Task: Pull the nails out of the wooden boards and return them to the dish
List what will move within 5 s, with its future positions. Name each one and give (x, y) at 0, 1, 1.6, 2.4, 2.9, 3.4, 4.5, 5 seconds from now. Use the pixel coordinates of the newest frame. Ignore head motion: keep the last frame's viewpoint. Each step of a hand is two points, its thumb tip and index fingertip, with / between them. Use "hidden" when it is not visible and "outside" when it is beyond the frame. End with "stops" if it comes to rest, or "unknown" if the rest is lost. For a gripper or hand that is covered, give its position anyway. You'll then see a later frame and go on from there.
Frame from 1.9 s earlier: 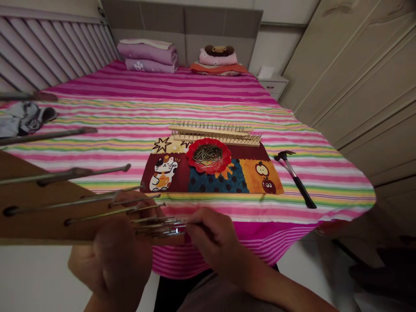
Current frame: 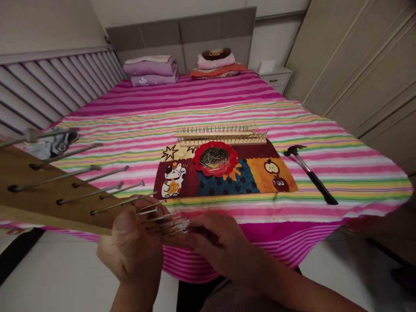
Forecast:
wooden board with nail holes: (98, 210) (99, 214) (105, 216) (101, 206) (108, 212) (104, 212) (100, 203) (106, 212)
bunch of metal nails: (184, 225) (190, 223) (201, 214) (187, 225) (202, 222) (186, 224) (183, 225) (202, 215)
left hand: (131, 210)/(145, 211) (142, 209)/(146, 208) (126, 211)/(137, 215) (150, 214)/(164, 222) (135, 207)/(148, 215) (138, 209)/(152, 207) (148, 213)/(164, 216) (138, 209)/(146, 221)
right hand: (194, 236)/(191, 242) (200, 221)/(197, 230) (209, 217)/(207, 223) (196, 234)/(189, 241) (213, 220)/(210, 224) (193, 223)/(189, 229) (195, 231)/(190, 240) (212, 214)/(210, 223)

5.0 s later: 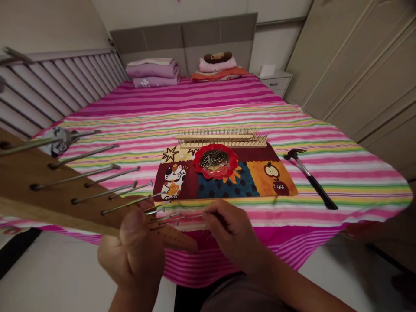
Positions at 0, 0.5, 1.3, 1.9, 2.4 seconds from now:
wooden board with nail holes: (101, 211) (98, 206) (99, 207) (101, 199) (98, 201)
bunch of metal nails: (198, 215) (180, 221) (175, 216) (172, 222) (195, 235)
left hand: (133, 208)/(141, 220) (141, 209)/(156, 214) (149, 212)/(160, 221) (152, 213)/(158, 212) (122, 203)/(148, 202)
right hand: (208, 214)/(205, 223) (193, 216)/(191, 228) (186, 219)/(177, 226) (180, 235)/(171, 231) (206, 226)/(197, 238)

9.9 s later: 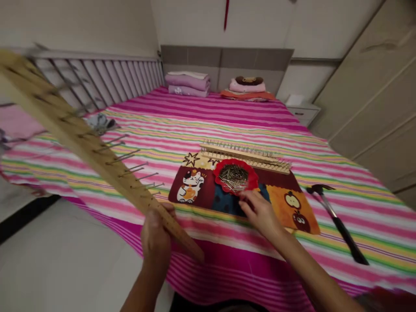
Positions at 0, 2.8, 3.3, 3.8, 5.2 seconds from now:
bunch of metal nails: hidden hidden (212, 241) (213, 241) (220, 242)
right hand: (240, 201)/(236, 196) (222, 248)/(215, 244) (217, 246)/(212, 246) (220, 247)/(219, 253) (225, 249)/(222, 254)

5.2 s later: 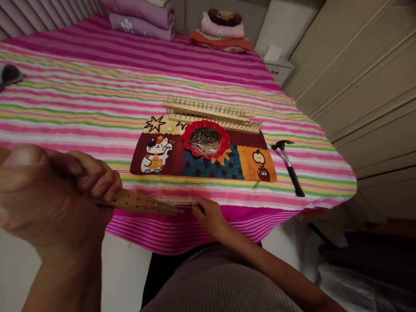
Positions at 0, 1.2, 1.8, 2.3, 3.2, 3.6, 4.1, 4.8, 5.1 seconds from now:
wooden board with nail holes: (88, 191) (84, 191) (84, 191) (81, 193) (78, 192) (79, 193) (76, 196) stops
bunch of metal nails: (190, 204) (181, 206) (179, 209) (182, 207) (179, 206) (181, 202) (177, 205) (181, 208) (177, 204)
left hand: (51, 156)/(74, 176) (38, 149)/(75, 177) (43, 153)/(72, 178) (45, 151)/(74, 180) (41, 150)/(74, 179) (35, 150)/(72, 182) (40, 152)/(72, 183) (39, 155)/(71, 183) (34, 155)/(70, 183)
right hand: (195, 208)/(192, 213) (186, 209)/(184, 214) (187, 214)/(184, 215) (188, 212)/(186, 217) (186, 207)/(184, 213) (187, 204)/(183, 206) (182, 206)/(179, 211) (187, 211)/(187, 219) (184, 206)/(179, 207)

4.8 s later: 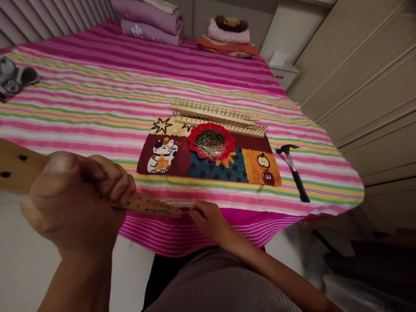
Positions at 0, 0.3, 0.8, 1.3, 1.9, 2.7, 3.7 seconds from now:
bunch of metal nails: (187, 209) (183, 204) (181, 204) (179, 211) (182, 208) (180, 201) (178, 208)
left hand: (70, 153)/(97, 179) (67, 152)/(96, 179) (69, 151)/(97, 182) (81, 157)/(98, 180) unknown
right hand: (193, 212)/(193, 220) (190, 207)/(186, 207) (187, 207)/(185, 213) (185, 215)/(184, 217) (189, 213)/(190, 220) (188, 202)/(185, 210) (181, 215)/(181, 222)

